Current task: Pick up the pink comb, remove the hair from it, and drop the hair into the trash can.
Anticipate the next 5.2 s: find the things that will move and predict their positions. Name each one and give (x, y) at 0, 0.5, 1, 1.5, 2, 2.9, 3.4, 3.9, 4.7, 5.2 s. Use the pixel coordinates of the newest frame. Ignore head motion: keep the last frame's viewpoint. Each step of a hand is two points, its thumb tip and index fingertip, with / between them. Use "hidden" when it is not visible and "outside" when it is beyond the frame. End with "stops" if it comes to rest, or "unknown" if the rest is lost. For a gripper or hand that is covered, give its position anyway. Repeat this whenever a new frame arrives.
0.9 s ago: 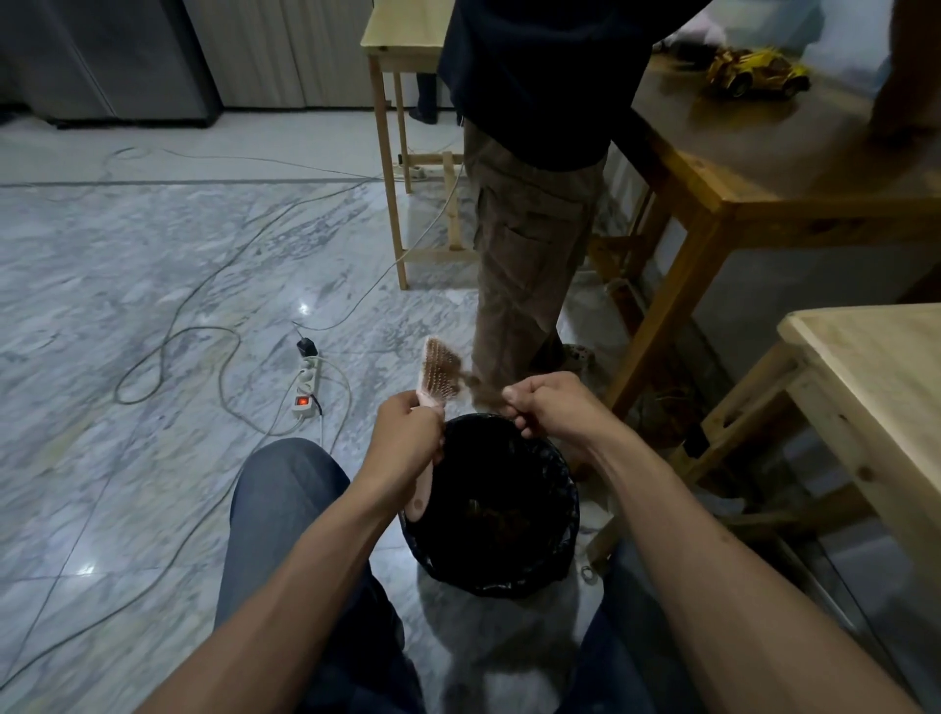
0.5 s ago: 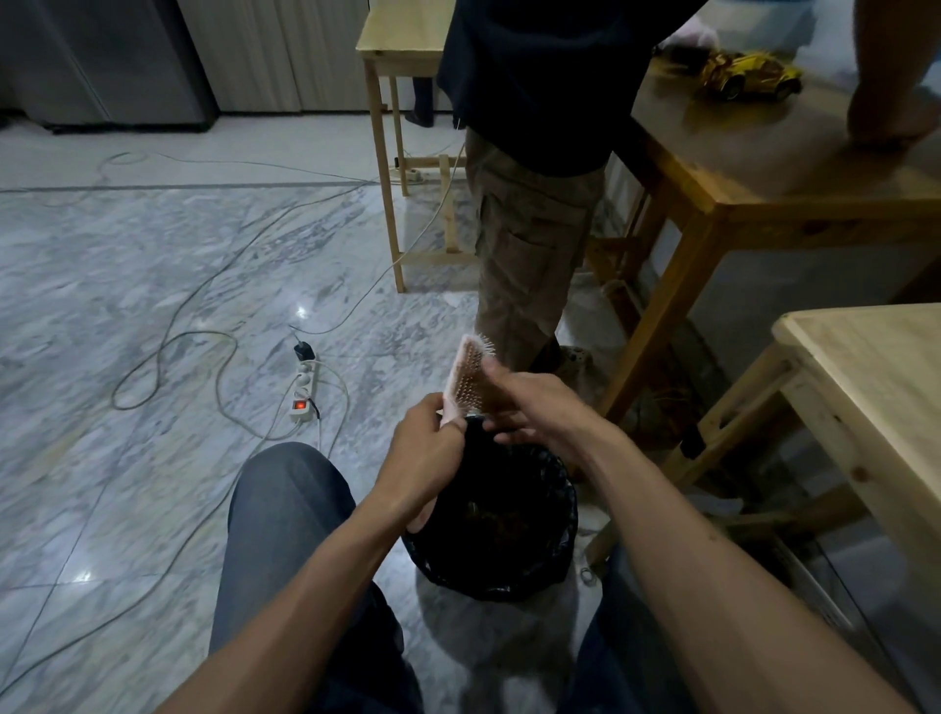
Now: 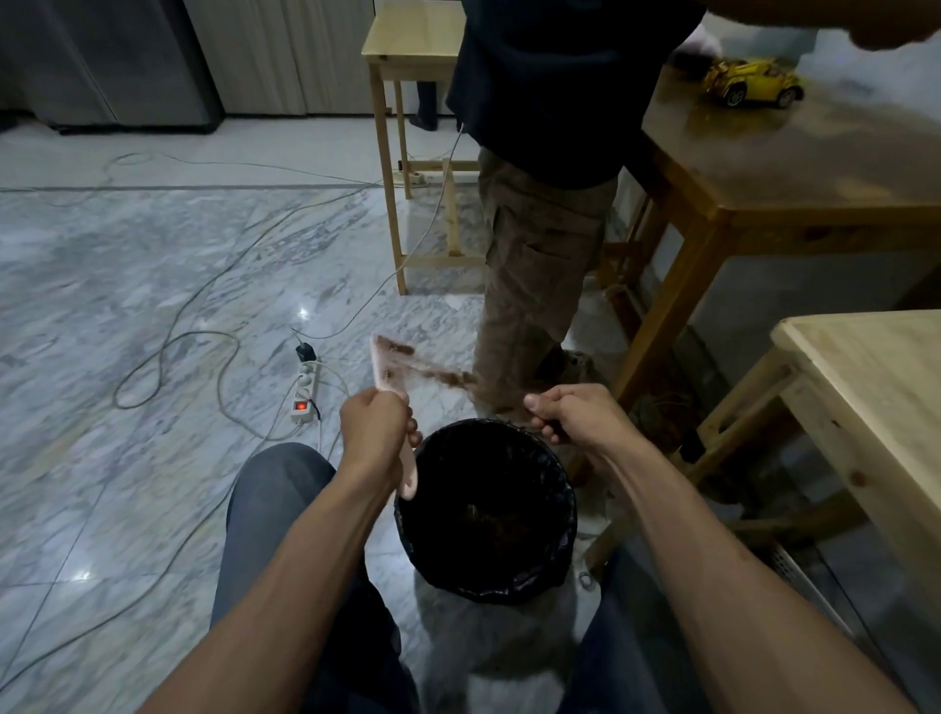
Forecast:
pink comb: (394, 400) (447, 402) (406, 395) (451, 400) (434, 395) (413, 394) (450, 394) (476, 395) (436, 386) (465, 405)
clump of brown hair: (448, 378) (469, 359) (514, 449) (482, 351) (464, 342) (480, 457) (472, 467) (496, 530) stops
left hand: (402, 403)/(406, 404) (453, 404)/(464, 395) (413, 398)/(413, 388) (458, 405)/(471, 391) (437, 402)/(446, 400) (415, 393)/(426, 395) (448, 390)/(464, 392) (463, 394)/(478, 359) (419, 394)/(434, 371) (454, 420)/(463, 414)
right hand: (524, 400)/(530, 414) (501, 368)/(500, 365) (495, 406)/(499, 427) (498, 368)/(499, 376) (511, 419)/(506, 415) (497, 425)/(495, 442) (510, 428)/(520, 395) (487, 391)/(490, 411) (500, 407)/(503, 427) (494, 375)/(505, 393)

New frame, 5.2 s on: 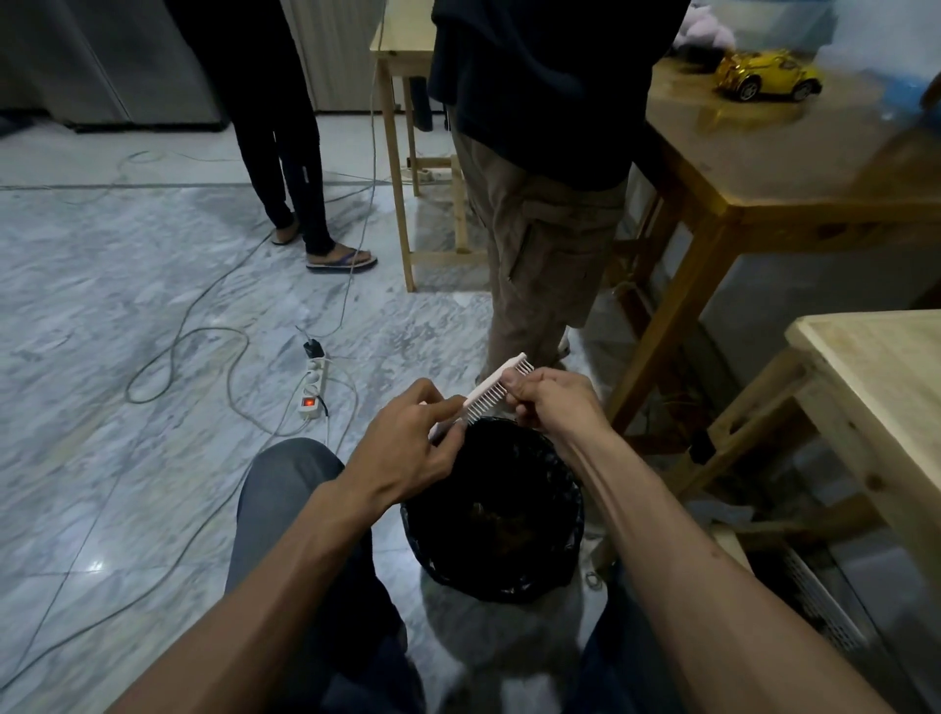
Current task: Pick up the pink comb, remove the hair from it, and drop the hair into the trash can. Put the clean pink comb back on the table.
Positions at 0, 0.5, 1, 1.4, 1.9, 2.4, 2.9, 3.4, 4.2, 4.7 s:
pink comb: (470, 403) (430, 382) (439, 381) (456, 394) (429, 399) (439, 389) (483, 372) (655, 313) outside outside
left hand: (459, 419)/(469, 412) (423, 386)/(435, 403) (427, 382)/(438, 391) (445, 402)/(443, 419) (416, 401)/(406, 411) (427, 420)/(421, 394) (484, 395)/(484, 387) (618, 379)/(611, 352) outside outside
right hand: (500, 373)/(511, 392) (525, 389)/(527, 407) (505, 415)/(527, 450) (502, 373)/(499, 385) (529, 438)/(521, 456) (520, 434)/(518, 433) (513, 351)/(514, 357) (713, 280)/(707, 287) outside outside

